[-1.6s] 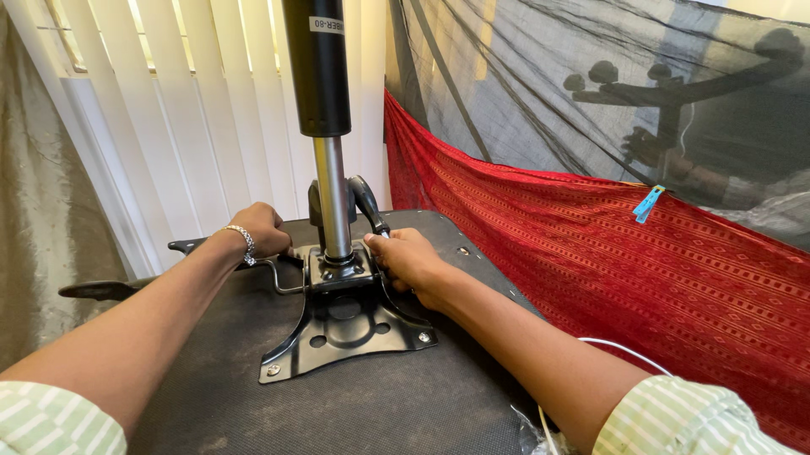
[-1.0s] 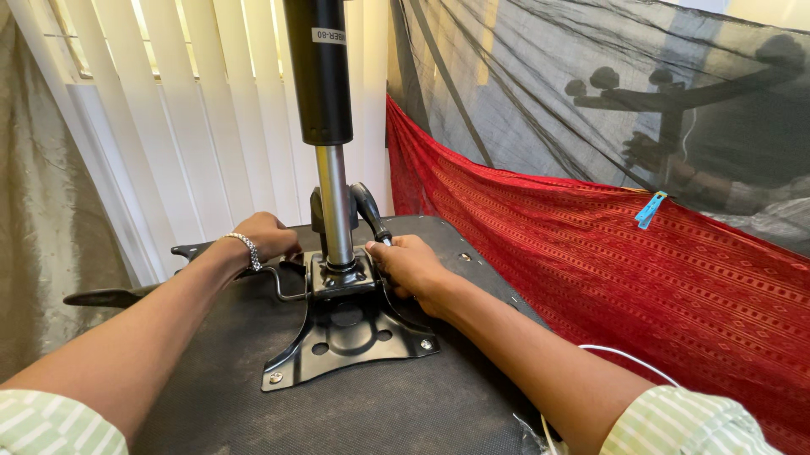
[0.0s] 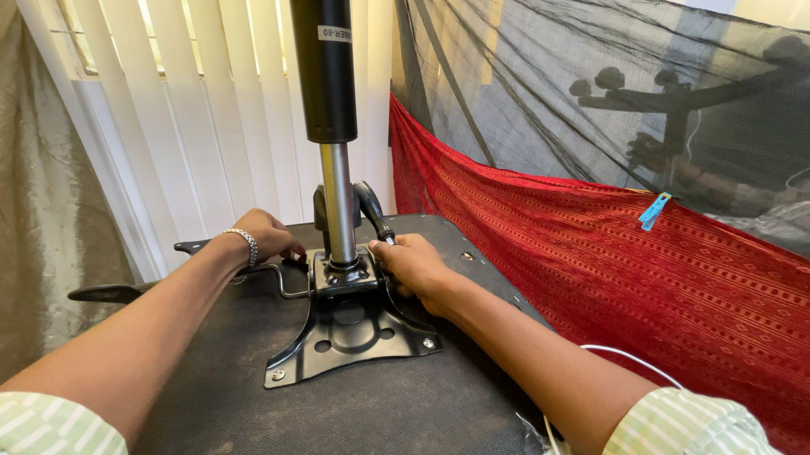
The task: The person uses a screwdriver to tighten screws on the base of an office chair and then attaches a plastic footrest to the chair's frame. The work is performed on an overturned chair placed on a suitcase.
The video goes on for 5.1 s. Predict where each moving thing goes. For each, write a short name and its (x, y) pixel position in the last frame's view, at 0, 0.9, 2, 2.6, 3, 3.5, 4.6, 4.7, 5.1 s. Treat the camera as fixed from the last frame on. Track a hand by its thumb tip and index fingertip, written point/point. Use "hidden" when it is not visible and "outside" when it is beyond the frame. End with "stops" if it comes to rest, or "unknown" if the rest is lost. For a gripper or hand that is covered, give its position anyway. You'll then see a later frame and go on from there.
black-handled screwdriver: (381, 226) (441, 196) (369, 285) (366, 292) (371, 290) (359, 296) (364, 294) (379, 283) (388, 284)
left hand: (304, 252)/(290, 256) (252, 185)/(269, 173) (339, 300)/(295, 282) (338, 306)/(294, 303) (340, 303)/(295, 308) (315, 315)/(294, 306) (291, 285)/(272, 279) (274, 269)/(256, 290) (302, 288)/(277, 322)
right hand: (372, 242)/(381, 260) (414, 198)/(400, 207) (377, 295)/(366, 251) (378, 296)/(361, 249) (378, 300)/(361, 251) (374, 301)/(364, 263) (375, 295)/(367, 267) (368, 299)/(372, 260) (370, 314)/(388, 277)

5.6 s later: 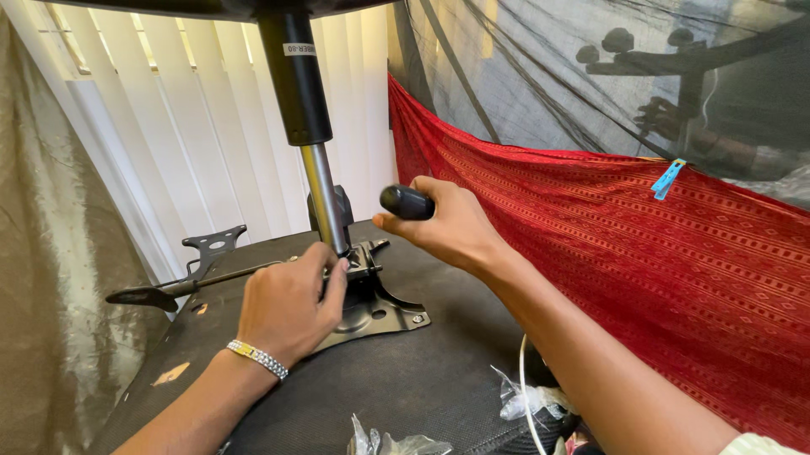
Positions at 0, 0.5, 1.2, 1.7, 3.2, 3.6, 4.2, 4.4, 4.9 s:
black-handled screwdriver: (408, 205) (404, 263) (452, 269) (446, 272) (422, 271) (368, 269) (297, 277) (302, 281) (307, 279)
left hand: (343, 266)/(329, 274) (397, 306)/(393, 275) (434, 279)/(427, 271) (424, 285)/(421, 279) (358, 266)/(374, 263) (313, 242)/(315, 230) (211, 247)/(251, 224) (222, 244)/(269, 220) (220, 221)/(262, 221)
right hand: (382, 220)/(408, 219) (394, 290)/(384, 263) (444, 289)/(452, 262) (433, 288)/(435, 284) (402, 271)/(411, 278) (330, 268)/(346, 283) (253, 263)/(268, 262) (271, 270)/(287, 272) (262, 268)/(262, 262)

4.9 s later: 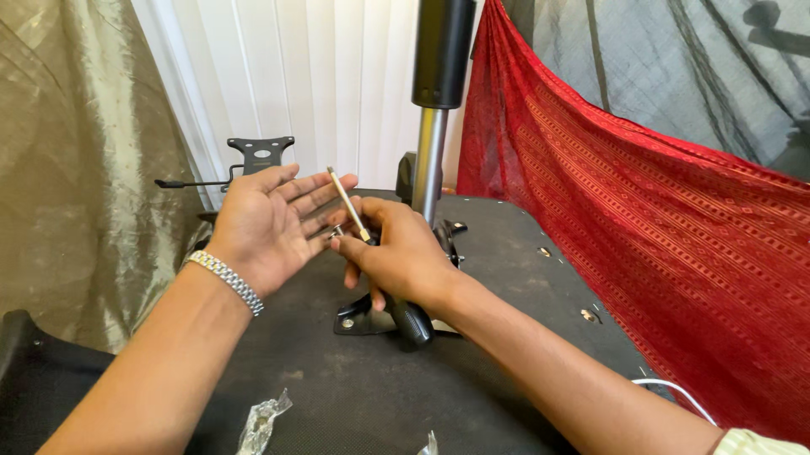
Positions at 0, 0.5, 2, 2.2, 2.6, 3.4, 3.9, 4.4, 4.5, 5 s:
black-handled screwdriver: (377, 259) (342, 298) (323, 325) (322, 325) (324, 319) (326, 312) (324, 297) (346, 281) stops
black plastic armrest with lattice bracket: (32, 373) (32, 373) hidden (132, 403) (142, 406) (173, 408) (111, 343) (43, 256) (35, 245) outside
silver bolt: (335, 233) (297, 283) (284, 311) (282, 311) (285, 311) (288, 301) (287, 289) hidden hidden hidden
left hand: (289, 167)/(331, 174) (140, 254)/(164, 276) unknown
right hand: (332, 239)/(329, 227) (295, 289)/(294, 285) (275, 320)/(280, 313) (272, 318)/(279, 313) (274, 317)/(285, 312) (278, 307)/(287, 302) (285, 281)/(282, 281) (309, 252)/(310, 255) (304, 248)/(303, 254) (292, 216)/(305, 246)

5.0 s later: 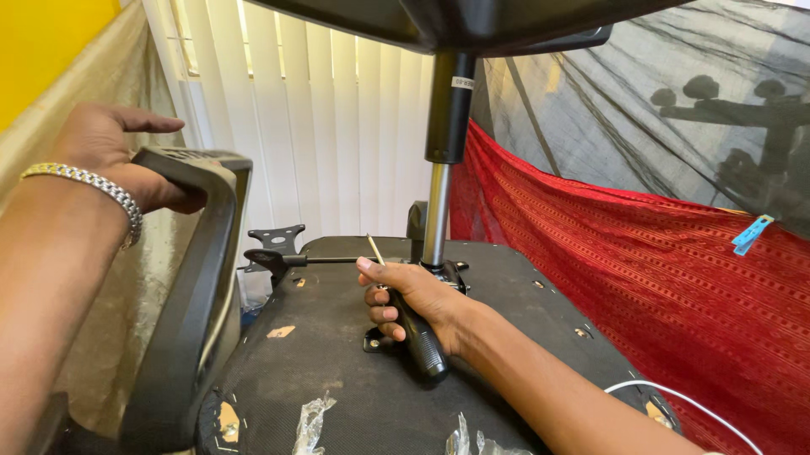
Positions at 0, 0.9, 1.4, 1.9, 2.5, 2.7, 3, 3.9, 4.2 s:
black-handled screwdriver: (400, 303) (426, 278) (418, 286) (403, 293) (401, 297) (398, 296) (397, 296) (387, 306) (385, 304)
black plastic armrest with lattice bracket: (209, 272) (247, 311) (287, 341) (192, 333) (105, 320) (108, 316) (123, 318) (161, 345) (166, 339)
left hand: (170, 127)/(185, 144) (334, 208)/(312, 229) (281, 222)/(282, 236) (173, 234)/(197, 228) outside/(35, 190) (12, 183)/(31, 187) (79, 201)/(71, 198) (232, 269)/(244, 270) (249, 270)/(257, 268)
right hand: (362, 261)/(369, 284) (377, 256)/(383, 272) (374, 255)/(371, 276) (364, 265)/(363, 289) (357, 262)/(367, 285) (356, 264)/(363, 286) (355, 264)/(359, 286) (347, 272)/(338, 294) (347, 273)/(337, 293)

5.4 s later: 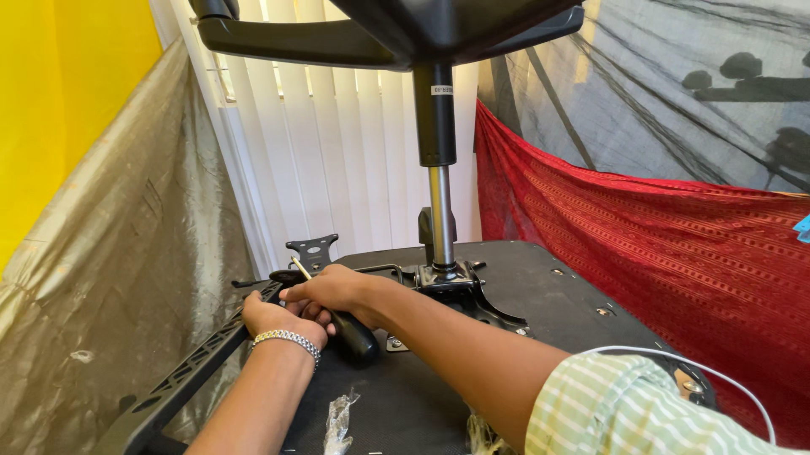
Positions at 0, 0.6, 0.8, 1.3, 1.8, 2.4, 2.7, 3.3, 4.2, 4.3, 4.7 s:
black-handled screwdriver: (332, 310) (327, 304) (329, 307) (334, 312) (361, 302) (379, 303) (378, 303) (380, 306) (413, 301) (414, 300) (408, 304)
black plastic armrest with lattice bracket: (202, 364) (207, 361) (206, 361) (268, 355) (260, 361) (270, 360) (278, 357) (277, 365) (273, 364) (271, 363) (266, 361)
left hand: (253, 292)/(294, 296) (262, 290)/(290, 290) (269, 288)/(293, 286) (266, 259)/(263, 274) (305, 303)/(312, 319) (323, 304)/(323, 321) (323, 303)/(323, 323) (331, 301)/(332, 301) (334, 304)/(332, 327) (336, 303)/(331, 333) (330, 303)/(320, 335)
right hand: (285, 297)/(295, 315) (267, 295)/(288, 306) (279, 292)/(291, 297) (290, 293)/(299, 299) (315, 294)/(324, 310) (338, 289)/(341, 308) (339, 289)/(341, 306) (339, 291)/(342, 307) (385, 299)/(373, 301) (385, 295)/(375, 297) (375, 289)/(367, 298)

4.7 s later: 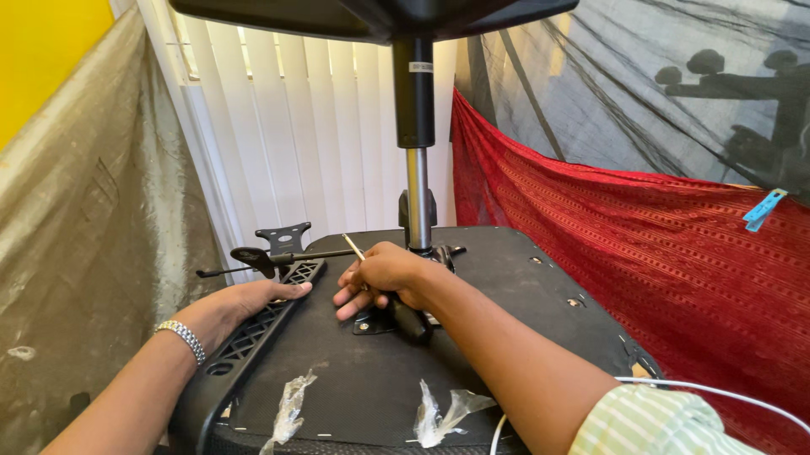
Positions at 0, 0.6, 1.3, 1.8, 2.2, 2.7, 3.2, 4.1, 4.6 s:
black-handled screwdriver: (386, 291) (377, 291) (369, 295) (342, 308) (323, 306) (330, 301) (365, 286) (287, 310) (276, 322)
black plastic armrest with lattice bracket: (238, 349) (241, 347) (250, 356) (246, 359) (244, 361) (248, 354) (248, 356) (251, 366) (243, 370)
silver bolt: (356, 290) (336, 296) (326, 301) (286, 316) (259, 320) (266, 326) (310, 298) (232, 367) (235, 381)
left hand: (305, 289)/(295, 322) (268, 303)/(276, 327) (248, 330)/(259, 321) (223, 334)/(240, 311) (254, 335)/(266, 331) (271, 349)/(258, 328) (275, 363)/(255, 346) (244, 403)/(251, 353) (231, 402)/(249, 351)
right hand: (352, 275)/(344, 285) (337, 279)/(332, 286) (323, 283)/(326, 289) (281, 300)/(289, 308) (254, 313)/(272, 311) (272, 314)/(279, 313) (312, 284)/(319, 287) (243, 364)/(243, 346) (241, 369)/(241, 357)

